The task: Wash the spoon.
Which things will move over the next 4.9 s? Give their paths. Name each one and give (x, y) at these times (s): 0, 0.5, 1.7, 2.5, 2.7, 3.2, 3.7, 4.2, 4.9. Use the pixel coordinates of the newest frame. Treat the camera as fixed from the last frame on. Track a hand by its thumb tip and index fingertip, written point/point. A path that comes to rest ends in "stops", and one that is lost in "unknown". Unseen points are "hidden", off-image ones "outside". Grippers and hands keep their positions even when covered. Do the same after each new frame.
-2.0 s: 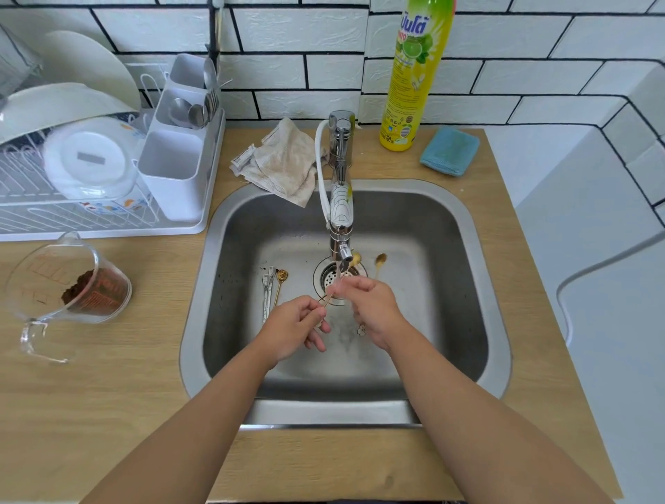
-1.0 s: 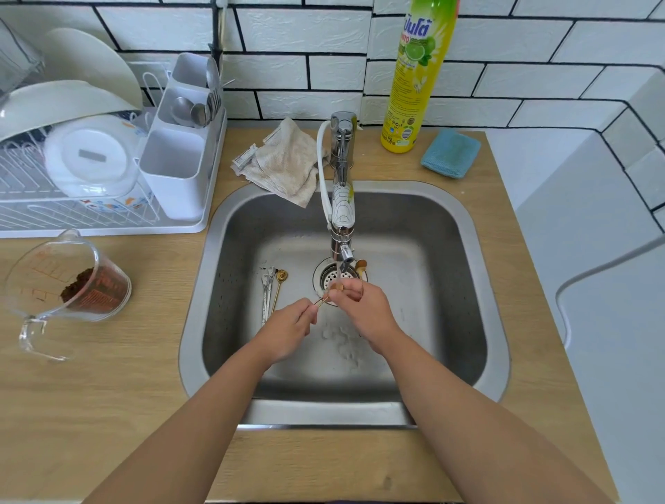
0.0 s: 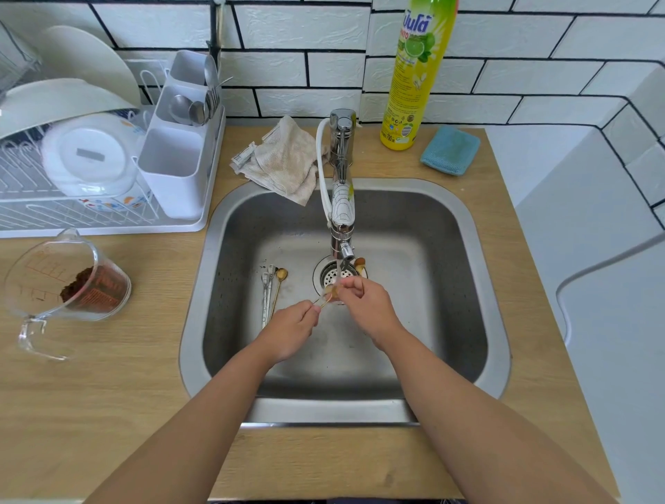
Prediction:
gold spoon with flower end: (362, 291) (362, 295) (367, 291) (408, 285) (410, 284) (406, 285) (388, 288) (368, 291) (372, 286)
gold spoon with flower end: (318, 303) (318, 301) (318, 300) (368, 282) (365, 278) (357, 278) (336, 283) (318, 297) (360, 285)
left hand: (317, 305)/(313, 326) (312, 304)/(308, 324) (321, 302)/(325, 318) (346, 281)/(345, 305) (352, 260)/(340, 291) (339, 291)/(333, 309) (326, 289)/(323, 308) (314, 293)/(302, 322) (339, 300)/(342, 301)
right hand: (336, 288)/(332, 287) (332, 291)/(327, 279) (332, 284)/(332, 286) (403, 260)/(395, 263) (402, 262)/(396, 266) (384, 260)/(379, 265) (360, 270)/(357, 268) (334, 278)/(338, 279) (353, 268)/(341, 276)

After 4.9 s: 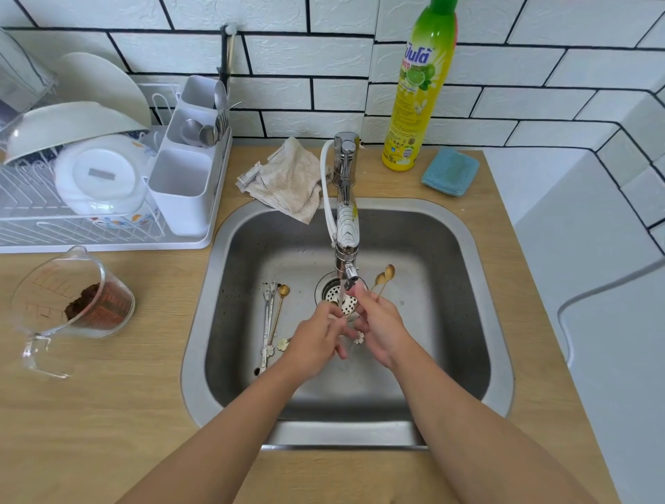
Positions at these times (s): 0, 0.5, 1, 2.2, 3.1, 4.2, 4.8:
gold spoon with flower end: (374, 304) (379, 300) (386, 304) (363, 308) (364, 310) stops
gold spoon with flower end: (363, 303) (376, 296) (383, 302) hidden hidden hidden hidden
gold spoon with flower end: (301, 328) (301, 328) (309, 325) (326, 344) (317, 343) (315, 338) (313, 339)
left hand: (341, 318)/(344, 319) (353, 320)/(341, 322) (303, 326)/(299, 318) (319, 354)/(327, 356) (322, 330)/(328, 340) stops
right hand: (355, 286)/(344, 294) (374, 280)/(367, 295) (375, 281)/(366, 286) (336, 311)/(336, 307) (342, 302)/(337, 311) (337, 306)/(333, 313) (335, 309)/(332, 313)

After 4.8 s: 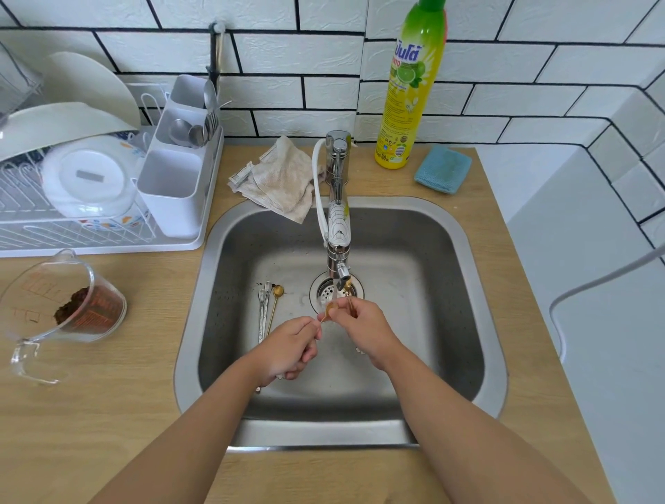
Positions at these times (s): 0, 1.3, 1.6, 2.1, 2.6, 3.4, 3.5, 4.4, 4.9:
gold spoon with flower end: (353, 311) (354, 311) (355, 313) (357, 310) (359, 310) (357, 310) (357, 311) (404, 293) (384, 296)
gold spoon with flower end: (308, 339) (310, 340) (308, 340) (303, 338) (307, 339) (309, 338) (309, 340) (363, 298) (351, 296)
left hand: (315, 326)/(319, 340) (317, 326)/(321, 340) (316, 324)/(319, 339) (318, 319)/(320, 337) (317, 318)/(318, 336) (320, 323)/(323, 341) (321, 323)/(325, 341) (348, 298)/(343, 309) (349, 299)/(353, 297)
right hand: (330, 309)/(327, 312) (332, 306)/(328, 311) (331, 308)/(325, 308) (327, 304)/(323, 301) (329, 304)/(328, 306) (330, 308)/(328, 307) (330, 303)/(329, 307) (395, 280)/(390, 275) (372, 281)/(366, 281)

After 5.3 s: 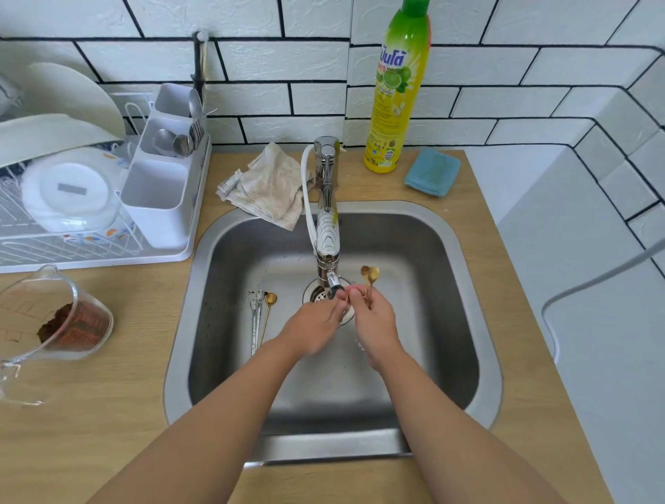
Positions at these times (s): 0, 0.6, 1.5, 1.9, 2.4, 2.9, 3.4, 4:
gold spoon with flower end: (367, 306) (344, 315) (348, 312) (347, 316) (386, 300) (387, 300) (348, 316) (370, 304)
gold spoon with flower end: (335, 307) (306, 330) (311, 325) (304, 322) (330, 307) (354, 299) (299, 335) (364, 303)
left hand: (345, 300)/(343, 313) (301, 323)/(303, 339) (309, 321)/(296, 347) (301, 320)/(283, 348) (309, 317)/(319, 317) (319, 308)/(322, 318) (280, 356)/(288, 353) (354, 332)/(334, 343)
right hand: (352, 293)/(343, 291) (321, 303)/(322, 317) (327, 307)/(323, 313) (324, 303)/(316, 300) (373, 279)/(365, 289) (371, 275)/(371, 273) (335, 296)/(320, 309) (361, 284)/(349, 297)

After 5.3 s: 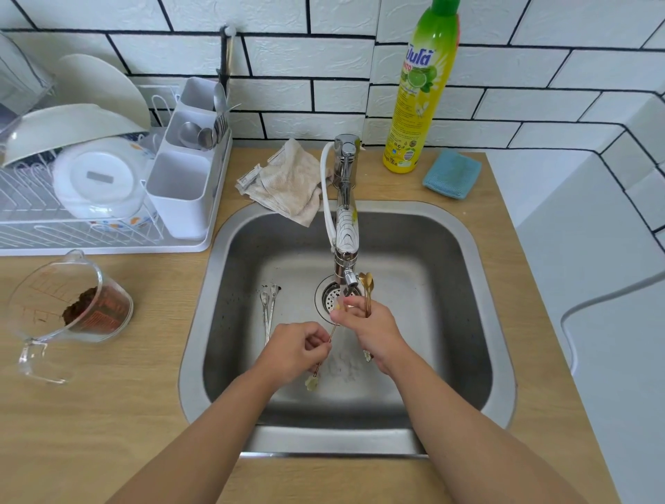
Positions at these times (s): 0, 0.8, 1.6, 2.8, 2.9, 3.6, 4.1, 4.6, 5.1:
gold spoon with flower end: (368, 314) (366, 314) (360, 316) (407, 303) (413, 303) (397, 305) (376, 312) (376, 315) (360, 319)
gold spoon with flower end: (326, 344) (323, 344) (321, 349) (365, 293) (375, 289) (361, 301) (336, 316) (344, 316) (317, 347)
left hand: (326, 346)/(329, 347) (320, 343)/(328, 351) (319, 346)/(328, 354) (346, 301)/(349, 307) (349, 296)/(356, 295) (352, 298)/(349, 333) (335, 309)/(339, 329) (329, 333)/(330, 340) (303, 365)/(300, 376)
right hand: (329, 313)/(335, 303) (331, 315)/(336, 310) (338, 314)/(332, 312) (383, 281)/(380, 287) (395, 281)/(395, 287) (370, 287)/(372, 291) (345, 298)/(351, 304) (340, 307)/(359, 287) (333, 311)/(332, 317)

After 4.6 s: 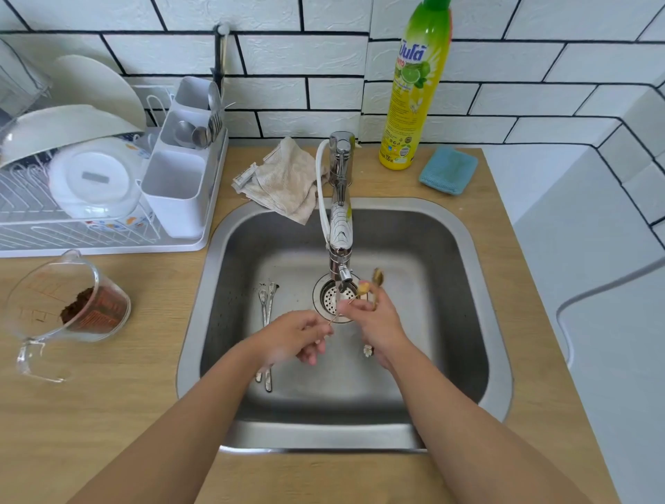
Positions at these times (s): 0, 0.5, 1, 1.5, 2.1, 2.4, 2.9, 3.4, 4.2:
gold spoon with flower end: (373, 312) (357, 316) (387, 303) (392, 302) (379, 297) (387, 301) (384, 305) (383, 306) (361, 310)
gold spoon with flower end: (341, 313) (315, 344) (338, 307) (366, 299) (376, 297) hidden hidden hidden hidden
slim silver spoon: (266, 335) (266, 335) (266, 335) (266, 335) (266, 335) (266, 335) (261, 338) (290, 346) (308, 341)
left hand: (326, 330)/(328, 337) (301, 362)/(298, 373) (312, 322)/(319, 325) (348, 317)/(343, 321) (359, 335)/(354, 324) (283, 312)/(281, 309) (256, 329)/(256, 317) (308, 327)/(318, 329) (318, 328)/(320, 341)
right hand: (337, 304)/(356, 284) (330, 308)/(329, 314) (371, 276)/(363, 291) (372, 281)/(371, 287) (381, 276)/(368, 294) (388, 276)/(375, 289) (372, 277)/(364, 291) (366, 281)/(356, 291) (335, 310)/(334, 309)

